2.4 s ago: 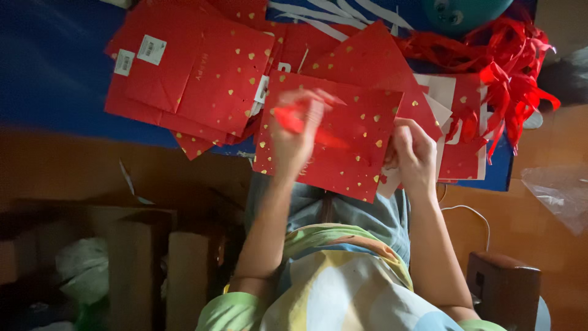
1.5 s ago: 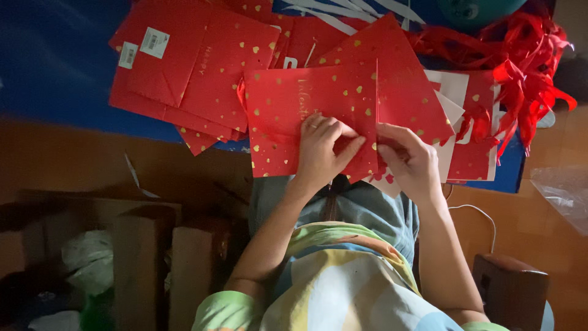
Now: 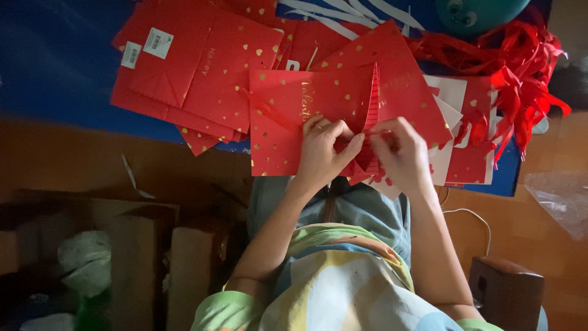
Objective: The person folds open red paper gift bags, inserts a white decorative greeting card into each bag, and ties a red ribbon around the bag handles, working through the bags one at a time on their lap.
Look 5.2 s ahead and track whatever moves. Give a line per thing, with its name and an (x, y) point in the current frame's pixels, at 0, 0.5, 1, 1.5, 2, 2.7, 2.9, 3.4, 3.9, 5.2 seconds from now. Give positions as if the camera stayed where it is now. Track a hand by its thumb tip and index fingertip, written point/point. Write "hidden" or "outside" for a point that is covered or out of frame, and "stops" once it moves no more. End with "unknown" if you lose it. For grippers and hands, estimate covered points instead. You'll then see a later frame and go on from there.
red Valentine gift bag with gold hearts: (314, 120) (314, 119) (314, 119) (314, 120) (312, 120) (312, 120) (312, 120) (313, 119) (310, 119) (302, 121)
red ribbon handle: (285, 121) (290, 127) (288, 133) (412, 135) (427, 128) (442, 136) stops
left hand: (363, 139)/(348, 143) (361, 139)/(348, 144) (356, 141)/(345, 145) (356, 143)/(345, 145) (357, 142)/(344, 145) (355, 139)/(341, 143) (356, 141)/(346, 143) (352, 154)/(355, 141) (348, 146)/(353, 139) (363, 143)/(346, 132)
right hand: (374, 137)/(376, 129) (370, 148)/(373, 134) (366, 153)/(370, 139) (365, 150)/(370, 137) (364, 147)/(367, 141) (366, 148)/(371, 135) (366, 145)/(370, 138) (371, 145)/(373, 138) (369, 145)/(372, 136) (365, 143)/(361, 132)

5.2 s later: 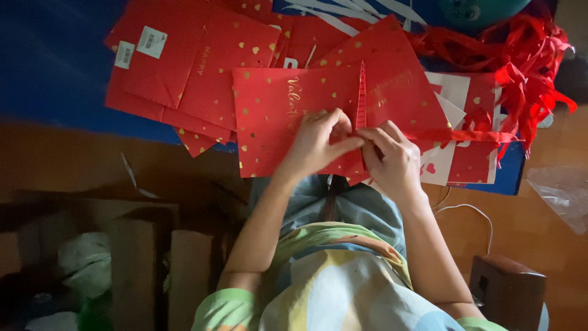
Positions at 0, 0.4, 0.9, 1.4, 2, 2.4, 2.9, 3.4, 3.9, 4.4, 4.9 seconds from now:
red Valentine gift bag with gold hearts: (301, 120) (301, 119) (299, 119) (312, 116) (223, 73) stops
red Valentine gift bag with white hang tab: (387, 85) (387, 85) (387, 85) (387, 85) (387, 85) (387, 85) (387, 85) (388, 99) (413, 97) (329, 119) (326, 129)
red ribbon handle: (444, 135) (465, 135) (500, 42) hidden hidden hidden hidden hidden hidden hidden hidden
red ribbon handle: hidden hidden (397, 147) (397, 147) (397, 147) (397, 147) (397, 147) (403, 139) (431, 168) (360, 132) (349, 141)
left hand: (363, 141)/(346, 130) (353, 133)/(344, 120) (347, 129)/(339, 118) (355, 140)/(343, 103) (319, 151)/(322, 146) (367, 144)/(371, 129) (389, 153)/(385, 146) (387, 146)/(383, 143) (417, 184)/(412, 173) (369, 133)/(367, 113) (362, 136)/(360, 129)
right hand: (365, 141)/(361, 130) (393, 144)/(389, 137) (482, 42)/(484, 25) (367, 131)/(371, 99) (323, 106)/(319, 74) (413, 128)/(409, 111) (442, 174)/(467, 136) (414, 182)/(463, 147) (439, 169)/(444, 158) (401, 136)/(395, 112) (379, 141)/(373, 132)

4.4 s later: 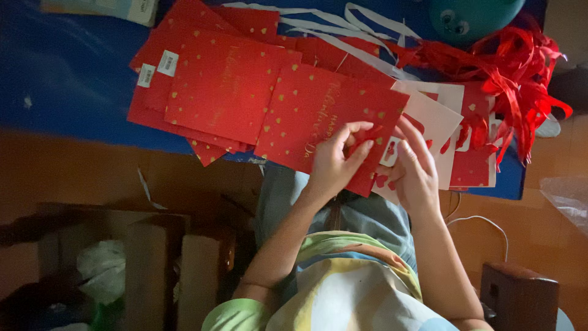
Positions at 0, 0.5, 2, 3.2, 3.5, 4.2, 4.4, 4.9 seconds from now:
red Valentine gift bag with white hang tab: (331, 127) (328, 136) stops
red ribbon handle: (361, 140) (350, 147) (351, 144) (344, 138) (345, 141) (344, 140) (351, 144) (349, 146)
left hand: (372, 142)/(369, 123) (364, 144)/(362, 137) (369, 141)/(366, 132) (363, 134)/(356, 132) (366, 135)/(359, 132) (361, 132)/(355, 128) (372, 144)/(367, 133) (368, 144)/(366, 134)
right hand: (403, 144)/(397, 122) (382, 151)/(376, 142) (381, 145)/(378, 143) (383, 145)/(376, 143) (383, 145)/(376, 144) (384, 149)/(379, 143) stops

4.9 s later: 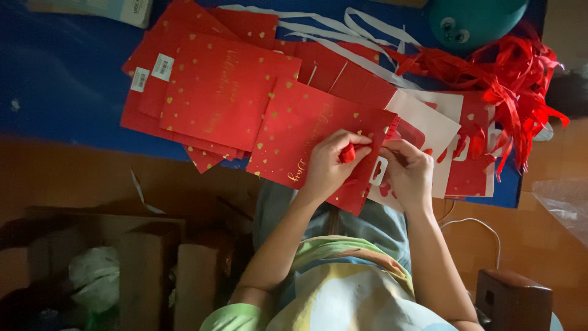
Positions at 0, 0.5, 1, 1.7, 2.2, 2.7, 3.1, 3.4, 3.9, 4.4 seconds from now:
red ribbon handle: (347, 154) (344, 153) (312, 135) (339, 139) (329, 129) (326, 129) (324, 128) (321, 130) (300, 155) (368, 162)
left hand: (366, 150)/(364, 141) (363, 146)/(361, 140) (322, 124)/(318, 110) (359, 179)/(353, 169) (359, 160)/(350, 156) (361, 168)/(348, 163) (360, 165)/(347, 162) stops
right hand: (383, 151)/(380, 149) (380, 152)/(377, 145) (386, 149)/(382, 138) (387, 148)/(380, 141) (373, 163)/(371, 150) (366, 168)/(367, 158) (369, 166)/(369, 155) (366, 164)/(366, 156) (364, 167)/(366, 157) (364, 169)/(367, 156)

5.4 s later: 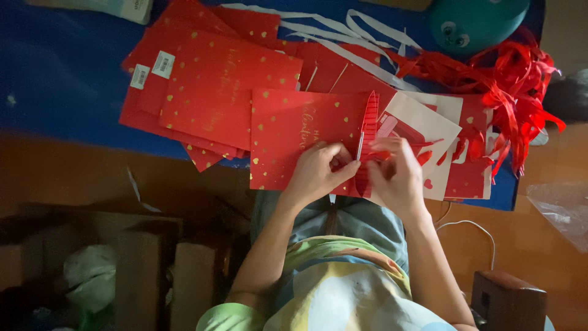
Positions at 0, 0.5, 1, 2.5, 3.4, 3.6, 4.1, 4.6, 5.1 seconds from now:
red Valentine gift bag with white hang tab: (313, 142) (313, 142) (313, 141) (312, 142) (312, 141) (311, 140) (309, 141) (315, 142) (342, 95)
red ribbon handle: (381, 155) (387, 153) (388, 152) (378, 172) (387, 177) (453, 184) (510, 94) hidden hidden
left hand: (358, 165)/(346, 164) (357, 164)/(347, 161) (356, 165)/(345, 162) (350, 166)/(350, 158) (356, 166)/(343, 156) (350, 163)/(341, 159) (345, 161)/(340, 150) (339, 158)/(337, 150) (358, 217)/(360, 223)
right hand: (371, 164)/(376, 152) (374, 163)/(380, 148) (378, 161)/(385, 143) (367, 168)/(366, 156) (375, 171)/(370, 154) (438, 160)/(432, 150) (503, 104)/(521, 72) (388, 163)/(376, 130) (399, 135)/(407, 137)

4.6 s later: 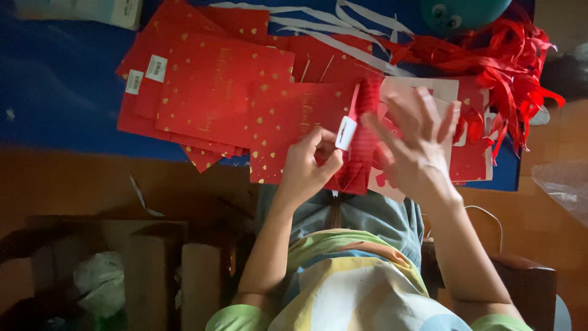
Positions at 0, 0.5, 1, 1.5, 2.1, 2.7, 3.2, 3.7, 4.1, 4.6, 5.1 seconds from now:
red Valentine gift bag with white hang tab: (313, 136) (337, 87) (326, 113) (322, 126) (315, 137) (316, 137) (316, 138) (322, 132) stops
red ribbon handle: hidden hidden (362, 136) (354, 136) (352, 137) (348, 139) (347, 140) (351, 141) (345, 129) (346, 123) (340, 124)
left hand: (339, 150)/(336, 143) (360, 207)/(362, 212) (352, 133)/(352, 124) (367, 139)/(361, 136) (361, 142)/(355, 129) (340, 128)/(343, 128) (360, 133)/(359, 126) (341, 125)/(339, 123) (358, 128)/(349, 116) (351, 121)/(348, 120) (362, 118)/(358, 114)
right hand: (388, 152)/(374, 119) (397, 122)/(405, 124) (388, 126)/(389, 108) (377, 140)/(372, 128) (369, 145)/(372, 114) (373, 141)/(369, 142) (375, 140)/(378, 143) (380, 139)/(375, 127) (383, 131)/(378, 119) (378, 131)/(371, 126) (379, 130)/(372, 124)

